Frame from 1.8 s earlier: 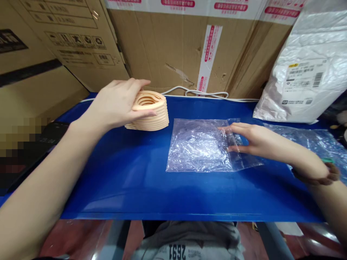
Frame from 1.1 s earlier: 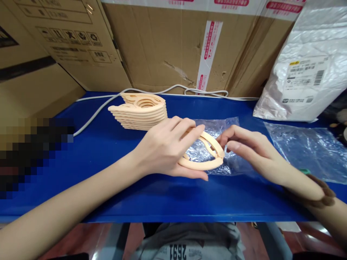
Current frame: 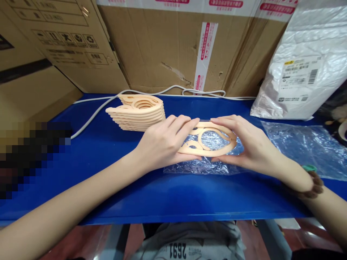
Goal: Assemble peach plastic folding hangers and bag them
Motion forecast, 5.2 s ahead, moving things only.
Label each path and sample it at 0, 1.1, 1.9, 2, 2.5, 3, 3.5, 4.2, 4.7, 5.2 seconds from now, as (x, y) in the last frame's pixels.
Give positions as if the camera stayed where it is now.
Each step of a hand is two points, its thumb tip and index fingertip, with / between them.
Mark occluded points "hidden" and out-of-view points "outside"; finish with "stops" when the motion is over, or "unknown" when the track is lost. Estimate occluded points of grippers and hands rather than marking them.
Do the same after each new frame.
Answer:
peach plastic folding hanger: (207, 139) (218, 136) (195, 131) (194, 131) (196, 133) (190, 130) stops
peach plastic folding hanger: (138, 104) (138, 104) (138, 104) (138, 104) (138, 104) (140, 104) (142, 104) (198, 154) (211, 135) (209, 137)
clear plastic bag: (206, 153) (206, 148) (204, 147) (204, 147) (210, 151) (204, 150) (199, 146) (199, 151) stops
left hand: (203, 157)/(197, 120) (179, 137)/(178, 136) (183, 144)/(176, 141) (186, 147)/(184, 139) (197, 163)/(206, 150) (176, 122)/(179, 96) (152, 112)/(143, 97) (209, 173)/(201, 130) (192, 151)/(192, 117) (192, 149)/(192, 119)
right hand: (212, 160)/(207, 122) (223, 149)/(216, 124) (209, 136)/(209, 121) (211, 137)/(209, 122) (221, 137)/(214, 127) (221, 155)/(210, 126) (215, 154)/(207, 126) (217, 155)/(233, 153) (232, 130)/(246, 132) (217, 153)/(217, 116)

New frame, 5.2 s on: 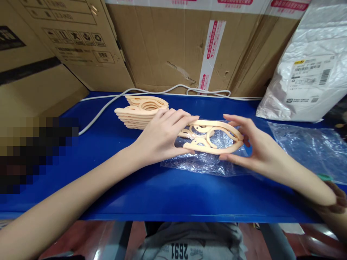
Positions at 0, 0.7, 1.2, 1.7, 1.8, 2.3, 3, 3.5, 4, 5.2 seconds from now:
peach plastic folding hanger: (214, 137) (259, 135) (225, 153) (218, 157) (210, 156) (198, 155) stops
peach plastic folding hanger: (144, 105) (144, 105) (144, 105) (144, 105) (144, 105) (144, 105) (144, 105) (145, 106) (206, 142) (220, 138)
left hand: (196, 149)/(198, 119) (180, 158)/(189, 128) (178, 166)/(186, 132) (183, 169)/(189, 134) (185, 170)/(190, 135) (188, 166)/(190, 136) (171, 128)/(174, 97) (145, 118)/(147, 95) (198, 154)/(203, 119) (210, 161)/(207, 120)
right hand: (223, 154)/(224, 117) (262, 147)/(250, 117) (239, 168)/(221, 133) (237, 163)/(222, 136) (231, 163)/(217, 135) (222, 159)/(211, 136) (229, 144)/(221, 126) (232, 141)/(224, 124) (238, 139)/(228, 119) (228, 151)/(225, 121)

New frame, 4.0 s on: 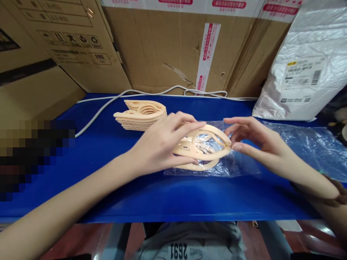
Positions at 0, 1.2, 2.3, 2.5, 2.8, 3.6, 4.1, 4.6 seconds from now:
peach plastic folding hanger: (202, 142) (217, 138) (258, 170) (256, 167) (257, 150) (245, 147) (245, 144) (242, 146)
left hand: (195, 154)/(200, 119) (207, 161)/(204, 120) (173, 137)/(169, 141) stops
right hand: (234, 139)/(225, 119) (224, 150)/(221, 121) (252, 155)/(259, 142) (253, 157)/(256, 146) (258, 144)/(257, 133) (246, 148)/(238, 133) (249, 149)/(241, 124) (247, 157)/(236, 133)

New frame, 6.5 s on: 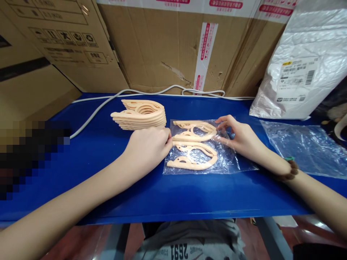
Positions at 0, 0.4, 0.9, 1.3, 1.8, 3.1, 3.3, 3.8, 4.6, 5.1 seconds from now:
peach plastic folding hanger: (140, 109) (140, 109) (140, 109) (140, 109) (140, 109) (140, 109) (141, 109) (141, 108) (201, 137) (204, 145)
left hand: (169, 138)/(166, 142) (171, 138)/(169, 141) (170, 135)/(168, 138) (170, 135)/(168, 136) (170, 135)/(174, 135) (176, 114)/(181, 115) (172, 113)/(177, 101) (137, 118)/(145, 99) (197, 151)/(208, 116) (201, 161)/(204, 126)
right hand: (212, 138)/(215, 124) (211, 137)/(214, 123) (210, 136)/(210, 124) (209, 136)/(209, 123) (209, 137)/(209, 121) (208, 134)/(208, 121) (214, 132)/(212, 117) (232, 128)/(219, 116) (224, 133)/(222, 119) (209, 164)/(206, 127)

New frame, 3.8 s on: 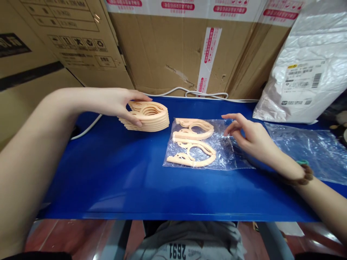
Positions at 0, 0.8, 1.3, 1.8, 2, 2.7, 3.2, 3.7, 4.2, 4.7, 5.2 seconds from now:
peach plastic folding hanger: (145, 110) (203, 139) (206, 146) (244, 120) (249, 131) (242, 145) (247, 150) (231, 150) (217, 150) (206, 151) (197, 152)
left hand: (142, 120)/(149, 101) (198, 153)/(210, 118) (202, 163)/(206, 128) (192, 159)/(200, 119) (190, 162)/(198, 127) (190, 163)/(197, 132) (190, 164)/(195, 134) (191, 164)/(196, 133) (190, 161)/(191, 136) (173, 162)/(156, 164) (168, 163)/(155, 165)
right hand: (234, 131)/(222, 118) (226, 135)/(224, 122) (210, 165)/(208, 129) (241, 133)/(243, 99) (246, 140)/(241, 111) (245, 157)/(230, 127) (249, 161)/(232, 134) unknown

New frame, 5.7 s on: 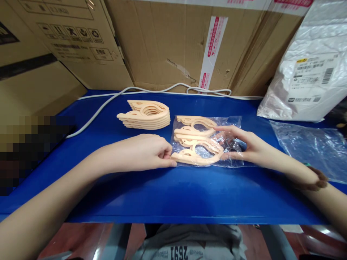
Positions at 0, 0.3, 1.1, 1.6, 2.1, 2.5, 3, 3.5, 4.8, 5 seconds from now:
peach plastic folding hanger: (145, 109) (145, 109) (145, 109) (145, 109) (145, 109) (145, 109) (146, 110) (196, 127) (214, 147) (213, 146)
left hand: (176, 164)/(157, 164) (177, 164)/(159, 164) (175, 131)/(173, 128) (172, 132)/(172, 129) (172, 124)/(172, 123) (157, 132)/(156, 94) (146, 119)/(142, 96) (189, 143)/(189, 109) (205, 163)/(209, 127) (205, 162)/(210, 128)
right hand: (222, 157)/(212, 130) (219, 155)/(210, 130) (222, 153)/(213, 122) (217, 160)/(211, 124) (219, 158)/(212, 124) (236, 140)/(225, 116) (237, 138)/(226, 115) (239, 132)/(233, 112) (216, 167)/(213, 128) (214, 164)/(213, 128)

